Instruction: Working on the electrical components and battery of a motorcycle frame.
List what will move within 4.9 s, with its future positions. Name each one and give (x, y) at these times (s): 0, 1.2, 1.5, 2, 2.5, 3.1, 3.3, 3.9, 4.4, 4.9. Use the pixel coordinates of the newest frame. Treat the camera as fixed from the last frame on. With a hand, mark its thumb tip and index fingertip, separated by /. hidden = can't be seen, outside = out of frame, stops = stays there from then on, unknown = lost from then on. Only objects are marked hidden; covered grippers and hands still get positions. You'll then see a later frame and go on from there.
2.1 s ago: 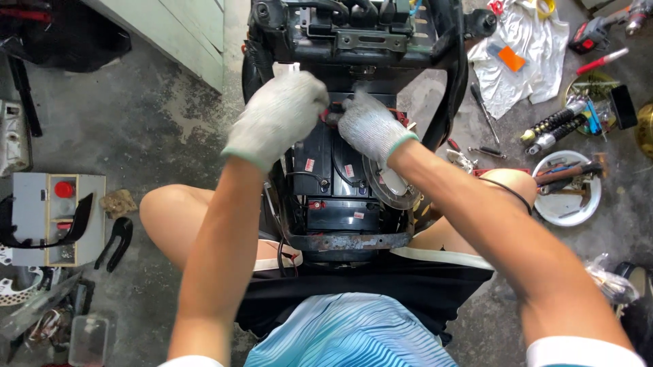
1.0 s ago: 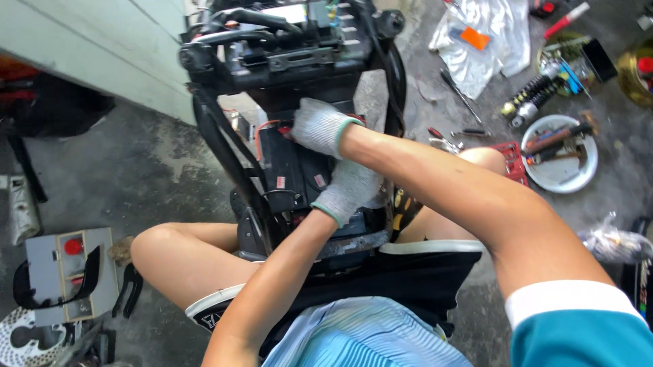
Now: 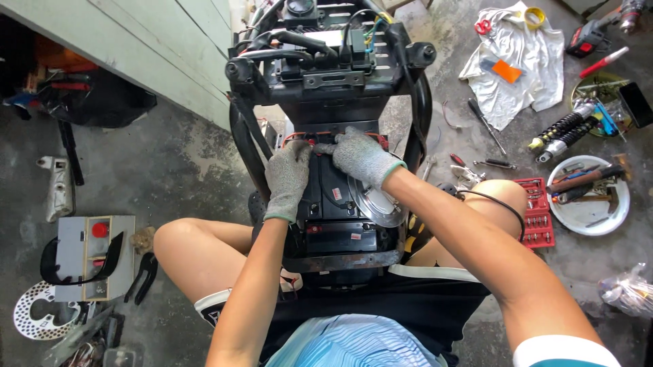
left hand: (310, 148)/(305, 144) (311, 146)/(309, 141) (308, 153)/(312, 146) (308, 148)/(309, 145) (308, 147)/(310, 146) (306, 147)/(311, 144) (306, 146)/(310, 142) (307, 144)/(309, 140) (307, 139)/(310, 140) (305, 130)/(310, 130)
right hand: (340, 160)/(318, 147) (342, 159)/(318, 150) (340, 160)/(316, 152) (341, 163)/(316, 150) (346, 165)/(340, 165) (351, 171)/(355, 181) (341, 153)/(338, 153) (314, 160)/(323, 153) stops

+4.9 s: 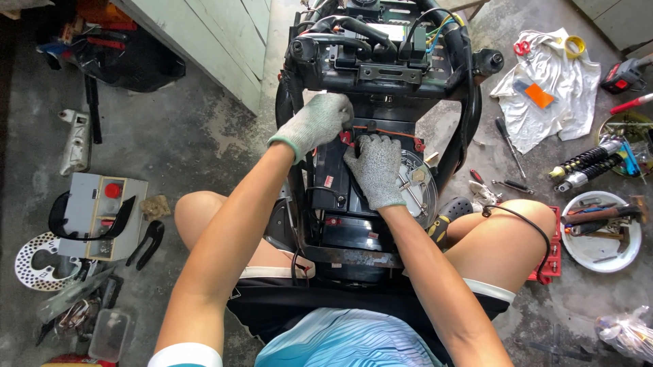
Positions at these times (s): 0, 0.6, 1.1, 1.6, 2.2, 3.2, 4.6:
left hand: (346, 119)/(350, 121) (348, 126)/(346, 123) (350, 128)/(347, 125) (345, 128)/(341, 128) (343, 134)/(346, 133) (349, 133)/(343, 130) (357, 142)/(340, 135)

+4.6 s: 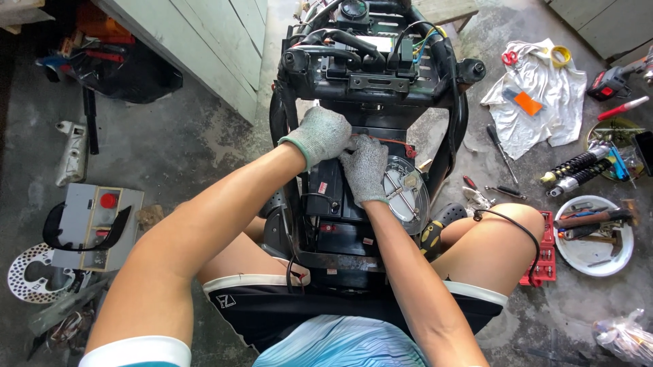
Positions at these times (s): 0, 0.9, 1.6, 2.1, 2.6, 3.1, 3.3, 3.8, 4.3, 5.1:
left hand: (351, 148)/(334, 142) (344, 150)/(344, 141) (335, 138)/(338, 139) (344, 139)/(342, 135) (332, 139)/(329, 135) (333, 125)/(330, 126) (334, 127)/(334, 124) (342, 138)/(341, 133) (343, 136)/(342, 137) (257, 179)/(260, 163)
right hand: (339, 154)/(348, 147) (339, 155)/(352, 151) (371, 163)/(372, 154) (348, 203)/(346, 185) (365, 179)/(358, 170) (359, 139)/(346, 129) (358, 142)/(349, 128) (361, 146)/(349, 138) (384, 163)/(381, 143) (437, 218)/(450, 217)

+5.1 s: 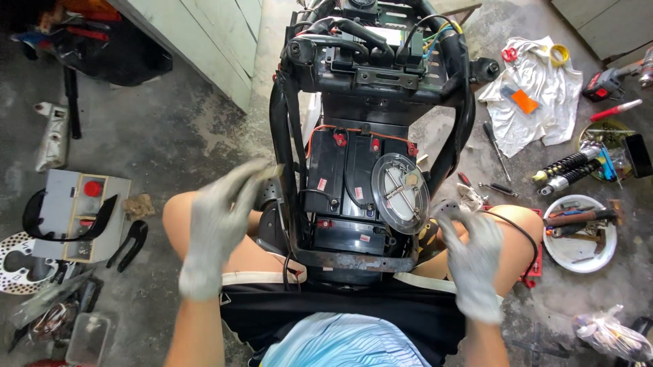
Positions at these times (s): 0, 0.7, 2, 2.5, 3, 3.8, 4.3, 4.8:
small metal screwdriver bit: (273, 169) hidden hidden hidden hidden hidden (313, 209) (267, 231)
left hand: (259, 178)/(262, 160) (279, 223)/(283, 212) (326, 127)/(323, 121) (339, 133)/(337, 130) (339, 133)/(332, 133) (340, 139)/(337, 139) (302, 209)/(305, 203) (252, 220)/(263, 220)
right hand: (438, 220)/(451, 220) (360, 188)/(371, 161) (336, 146)/(343, 135) (339, 146)/(346, 137) (340, 149)/(350, 135) (349, 150)/(355, 140) (426, 226)/(434, 218) (427, 210)/(434, 216)

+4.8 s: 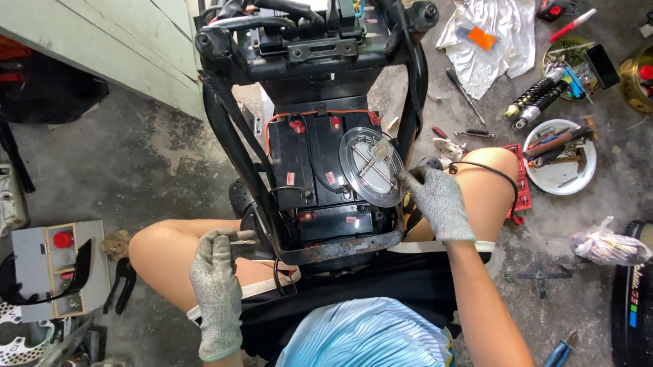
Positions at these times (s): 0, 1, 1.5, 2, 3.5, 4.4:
clear round plastic lid with screws: (372, 166) (313, 161) (300, 156) stops
black battery cable with red cap: (504, 176) (504, 176) (504, 176) (504, 176) (497, 175) (461, 179)
small metal screwdriver bit: (243, 242) (236, 262) (236, 260) hidden (286, 269) (284, 273)
left hand: (223, 235)/(235, 232) (217, 258)/(230, 253) (217, 255)/(229, 248) (285, 182)/(287, 171) (277, 271)/(274, 262) (276, 276)/(275, 270)
right hand: (400, 175)/(410, 179) (344, 146)/(353, 145) (328, 143)/(346, 136) (405, 208)/(409, 200) (504, 188)/(522, 170) (471, 194)/(466, 184)

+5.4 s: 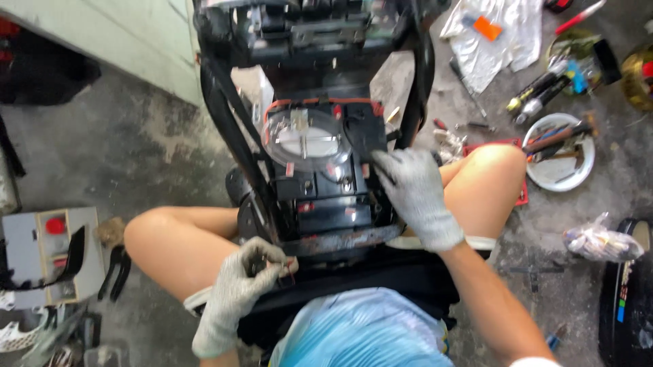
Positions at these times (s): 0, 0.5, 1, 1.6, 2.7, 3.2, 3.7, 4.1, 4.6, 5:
black battery cable with red cap: (375, 155) (461, 208) (435, 165) (410, 144) (403, 148) (393, 139) (418, 154) (427, 160) (397, 161) (379, 160)
left hand: (278, 268)/(277, 263) (308, 220)/(314, 212) (312, 234)/(316, 229) (373, 173)/(374, 171) (368, 141)/(372, 137) (357, 194)/(363, 185) (352, 243)/(359, 223) (345, 248)/(345, 239) (340, 241)/(335, 226) (336, 243)/(332, 227)
right hand: (379, 171)/(377, 155) (447, 218)/(436, 207) (427, 150)/(420, 145) (405, 136)/(400, 136) (398, 182)/(390, 180) (399, 185)/(390, 186) (390, 233)/(385, 224) (374, 247)/(381, 235) (369, 244)/(373, 232) (368, 239)/(363, 229)

